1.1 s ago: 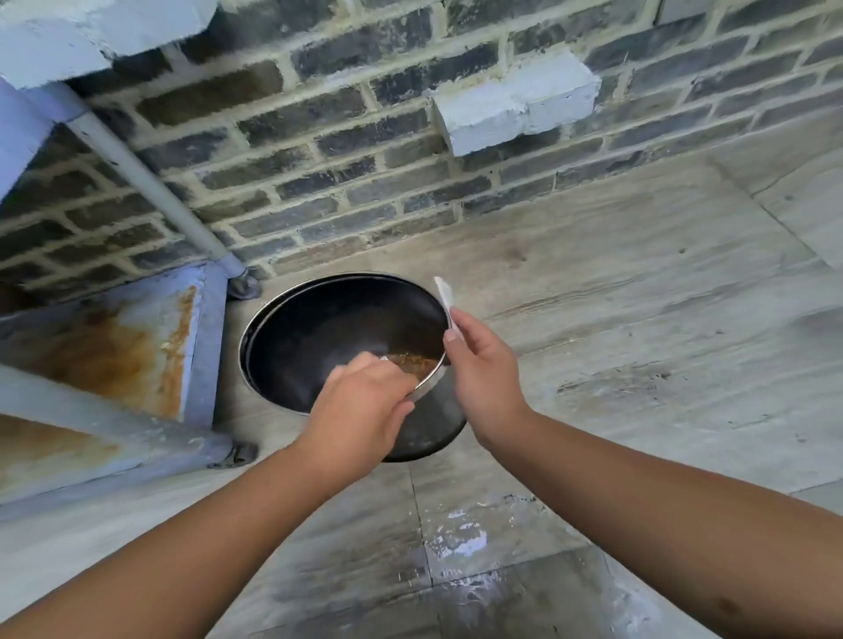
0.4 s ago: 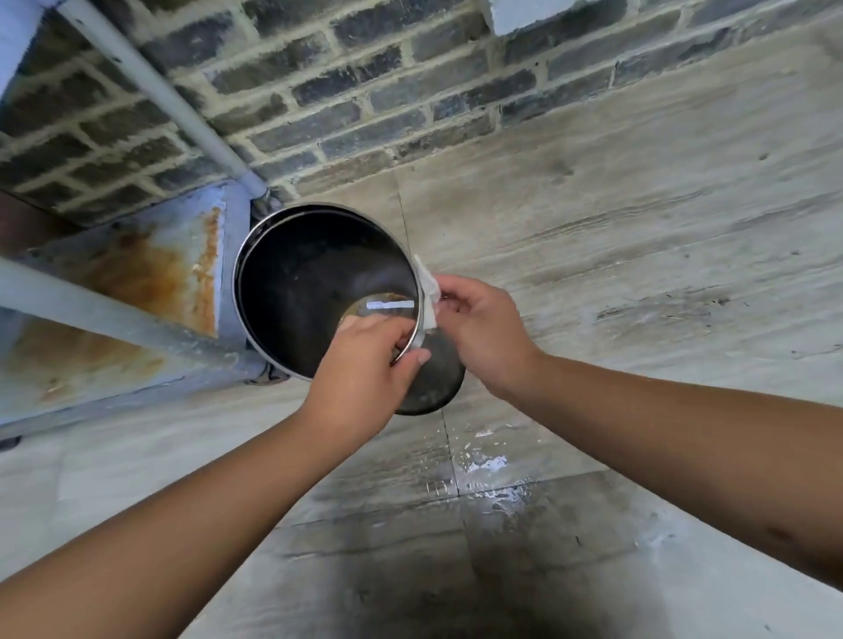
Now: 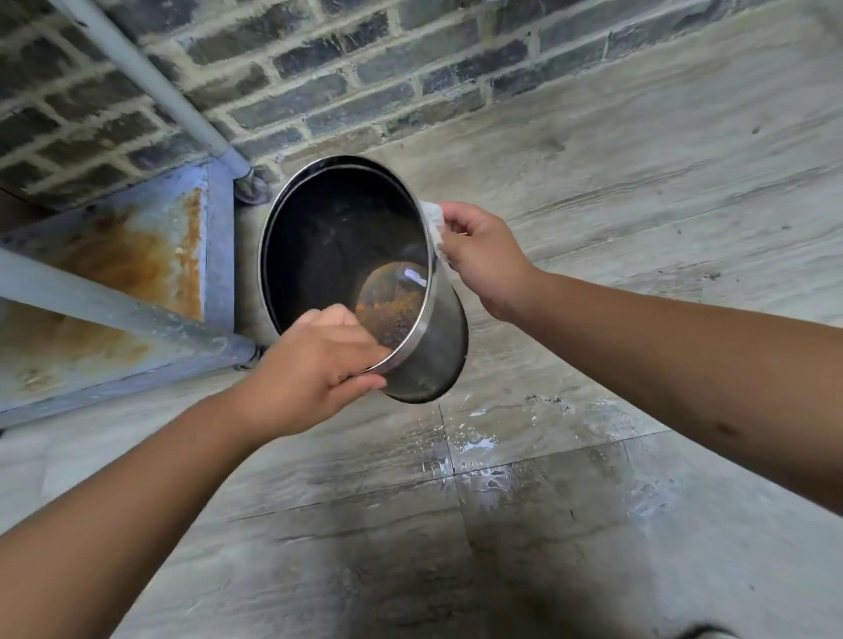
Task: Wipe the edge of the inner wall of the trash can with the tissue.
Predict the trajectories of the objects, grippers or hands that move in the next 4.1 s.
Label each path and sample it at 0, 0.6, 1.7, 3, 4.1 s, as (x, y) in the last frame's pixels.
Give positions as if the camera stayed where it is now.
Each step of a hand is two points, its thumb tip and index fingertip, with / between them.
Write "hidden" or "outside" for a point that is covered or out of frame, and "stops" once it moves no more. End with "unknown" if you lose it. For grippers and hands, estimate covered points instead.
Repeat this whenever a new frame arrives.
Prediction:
black trash can with metal rim: (362, 279) (331, 257) (328, 271) (344, 256) (331, 235)
white tissue: (433, 229) (389, 203) (404, 190) (428, 225) (455, 189)
left hand: (390, 378)/(385, 374) (373, 308)/(370, 312) (374, 283)/(362, 284) (323, 334)/(339, 333) (269, 281)/(266, 261)
right hand: (437, 240)/(420, 218) (392, 197)/(386, 195) (397, 184)/(389, 185) (428, 212)/(423, 208) (422, 168)/(438, 172)

